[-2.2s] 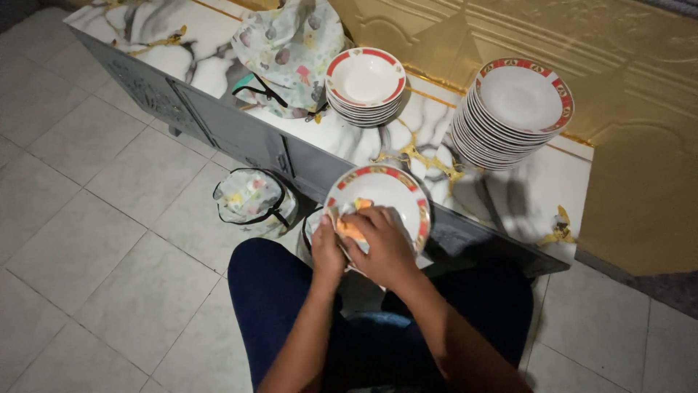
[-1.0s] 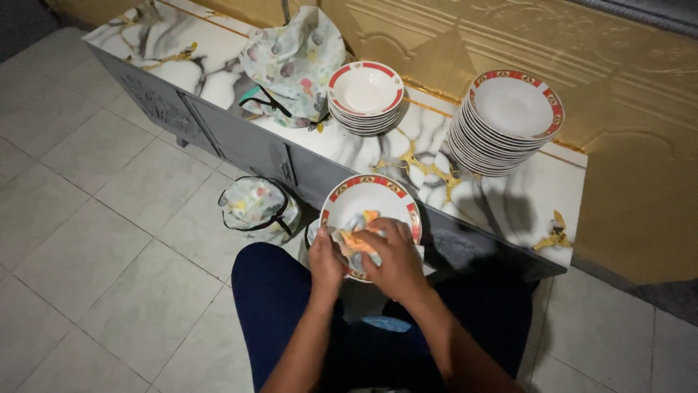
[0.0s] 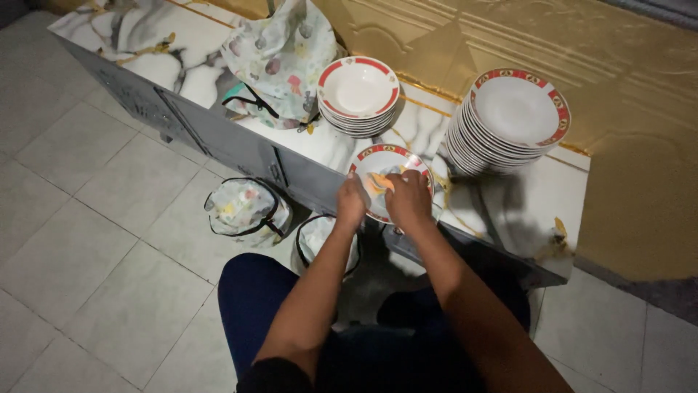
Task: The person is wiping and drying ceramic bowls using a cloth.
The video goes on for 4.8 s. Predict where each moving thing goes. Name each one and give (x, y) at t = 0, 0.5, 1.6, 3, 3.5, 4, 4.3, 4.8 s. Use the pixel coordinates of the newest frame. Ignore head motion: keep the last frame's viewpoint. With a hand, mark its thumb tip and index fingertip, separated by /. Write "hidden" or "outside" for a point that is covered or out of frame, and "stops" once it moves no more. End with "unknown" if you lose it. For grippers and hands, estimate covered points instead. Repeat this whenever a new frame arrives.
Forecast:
orange and white patterned cloth: (383, 184) (384, 180) (388, 184) (387, 189) (390, 192) (391, 197) (394, 185) (394, 190)
left hand: (350, 173)/(364, 185) (360, 173)/(352, 161) (367, 178)/(356, 162) (370, 178)/(358, 163) (370, 183)/(355, 166) (373, 183)/(359, 169) (368, 177)/(358, 166) (372, 183)/(356, 167)
right hand: (387, 193)/(387, 176) (391, 186)/(389, 173) (396, 193)/(388, 180) (392, 196)/(387, 185) (395, 199)/(391, 187) (392, 205)/(390, 193) (409, 190)/(407, 182) (401, 199)/(398, 186)

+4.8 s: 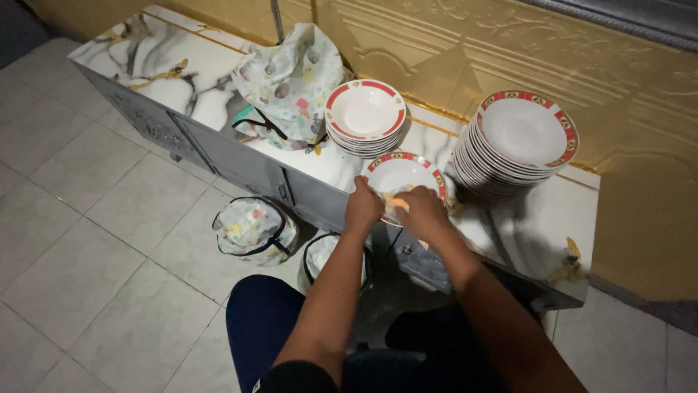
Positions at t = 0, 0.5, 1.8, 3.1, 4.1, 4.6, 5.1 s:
orange and white patterned cloth: (397, 203) (409, 177) (377, 184) (400, 182) (391, 203) (396, 193) (397, 193)
left hand: (375, 195)/(359, 180) (370, 189)/(362, 180) stops
right hand: (404, 212)/(401, 198) (416, 185)/(413, 175) (380, 192)/(374, 187) (409, 192)/(403, 176) (394, 210)/(382, 195) (406, 205)/(400, 185) (409, 209)/(404, 189)

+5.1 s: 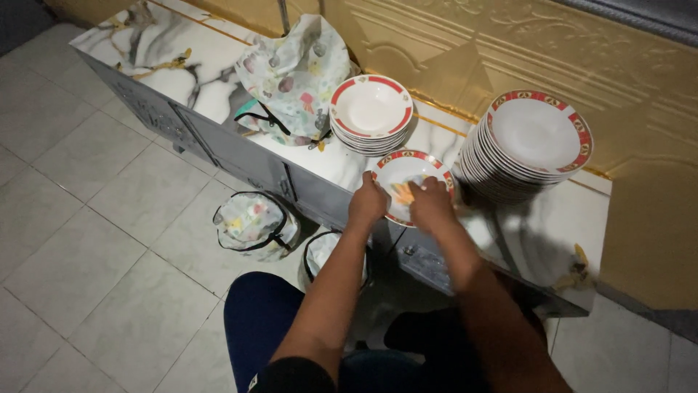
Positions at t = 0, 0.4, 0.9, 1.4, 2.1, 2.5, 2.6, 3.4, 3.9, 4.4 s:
orange and white patterned cloth: (405, 192) (405, 203) (418, 200) (391, 178) (389, 182) (397, 168) (402, 165) (409, 178) (398, 196) (407, 192)
left hand: (378, 183)/(370, 174) (378, 184)/(370, 174) (377, 183)/(370, 173) (379, 183)/(370, 170) (381, 190)/(368, 169) (380, 185)/(370, 172) (380, 185)/(369, 173) (376, 183)/(366, 173) (377, 177)/(375, 190) (386, 190)/(389, 193)
right hand: (417, 208)/(412, 188) (412, 214)/(401, 202) (421, 213)/(412, 202) (403, 192)/(392, 170) (403, 194)/(385, 171) (400, 186)/(399, 157) (403, 185)/(408, 156) (415, 188)/(428, 178) (406, 207)/(384, 193) (412, 204)/(408, 178)

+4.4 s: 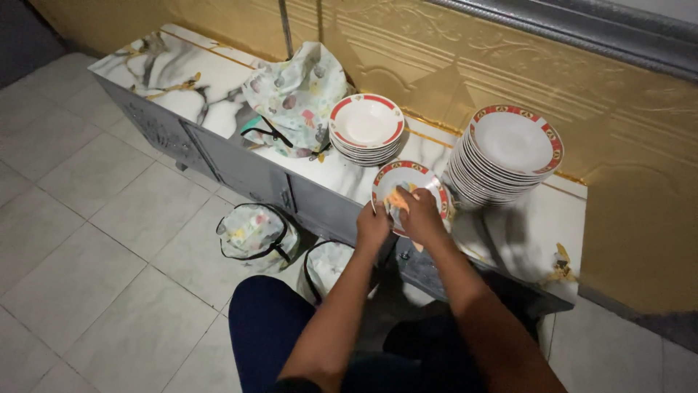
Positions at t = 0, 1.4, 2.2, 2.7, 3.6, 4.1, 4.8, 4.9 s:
white bowl with red patterned rim: (410, 199) (371, 251) (386, 257) (391, 266) (374, 254) (367, 253) (386, 264) (393, 267)
orange and white patterned cloth: (399, 202) (361, 263) (379, 234) (386, 239) (379, 254) (376, 260) (383, 242) (369, 258)
left hand: (380, 201)/(383, 205) (328, 252)/(344, 248) (341, 257)/(355, 254) (341, 259)/(359, 260) (328, 253)/(345, 252) (325, 252)/(340, 252) (336, 261)/(350, 259) (344, 258)/(358, 268)
right hand: (404, 213)/(400, 189) (366, 280)/(354, 256) (376, 255)/(378, 226) (382, 258)/(392, 235) (374, 272)/(374, 254) (374, 278)/(373, 260) (383, 256)/(386, 240) (370, 267)/(373, 249)

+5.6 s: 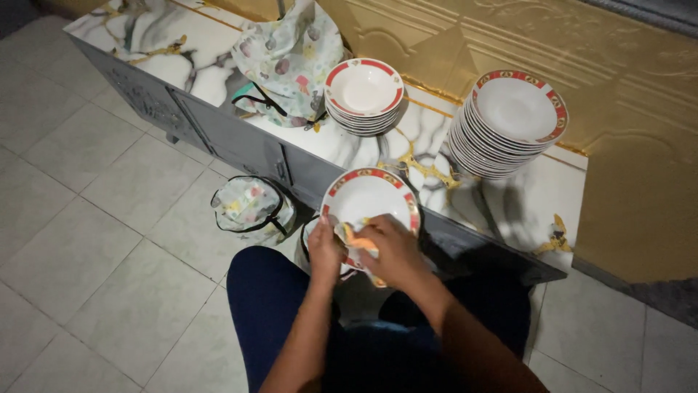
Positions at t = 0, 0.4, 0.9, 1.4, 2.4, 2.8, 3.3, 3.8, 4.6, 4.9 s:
white bowl with red patterned rim: (370, 219) (393, 233) (396, 238) (367, 225) (393, 235) (376, 228) (367, 222) (370, 223) (397, 233) (399, 234)
orange and white patterned cloth: (360, 242) (360, 221) (359, 225) (376, 239) (376, 210) (386, 215) (383, 219) (382, 226) (363, 221) (382, 200)
left hand: (323, 218)/(340, 215) (342, 225)/(360, 229) (349, 229)/(366, 239) (326, 223)/(338, 220) (341, 230)/(356, 226) (329, 224)/(346, 221) (321, 222)/(338, 218) (322, 224)/(341, 222) (344, 228)/(358, 245) (349, 222)/(367, 234)
right hand: (359, 252)/(357, 235) (363, 227)/(367, 207) (361, 230)/(362, 213) (378, 248)/(387, 234) (376, 217)/(391, 194) (386, 229)/(390, 207) (380, 238)/(381, 221) (383, 244)/(381, 224) (367, 227)/(368, 208) (384, 210)/(388, 192)

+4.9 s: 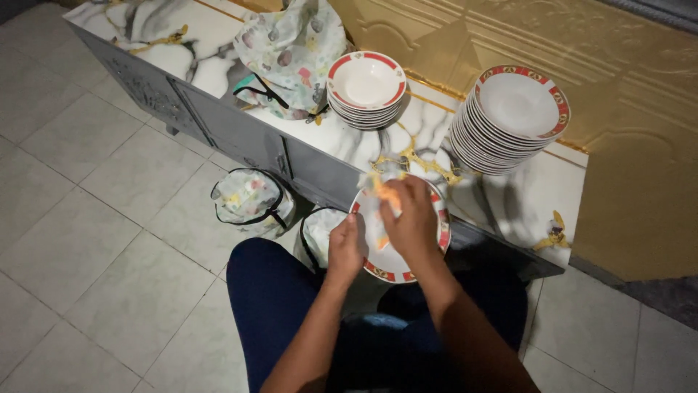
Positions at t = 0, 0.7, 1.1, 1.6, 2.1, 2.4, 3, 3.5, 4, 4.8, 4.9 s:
white bowl with red patterned rim: (399, 228) (392, 225) (372, 214) (380, 220) (391, 224) (371, 211) (368, 213) (368, 214) (370, 211) (397, 229) (397, 231)
orange and white patterned cloth: (384, 193) (364, 218) (389, 208) (390, 196) (377, 197) (368, 241) (374, 233) (372, 234) (366, 237) (373, 202) (360, 222)
left hand: (350, 215)/(367, 227) (342, 216)/(359, 218) (325, 211)/(343, 210) (330, 218)/(347, 217) (344, 214)/(360, 210) (326, 212)/(344, 212) (320, 211)/(340, 213) (321, 211)/(338, 208) (320, 209)/(340, 211) (345, 222)/(362, 228) (344, 222)/(359, 241)
right hand: (385, 203)/(390, 185) (368, 217)/(373, 201) (390, 222)/(398, 210) (388, 208)/(396, 193) (377, 207)/(380, 187) (373, 249)/(373, 234) (371, 241)/(368, 227) (369, 242)/(366, 227) (365, 245)/(362, 230) (377, 209)/(383, 190) (364, 229)/(361, 210)

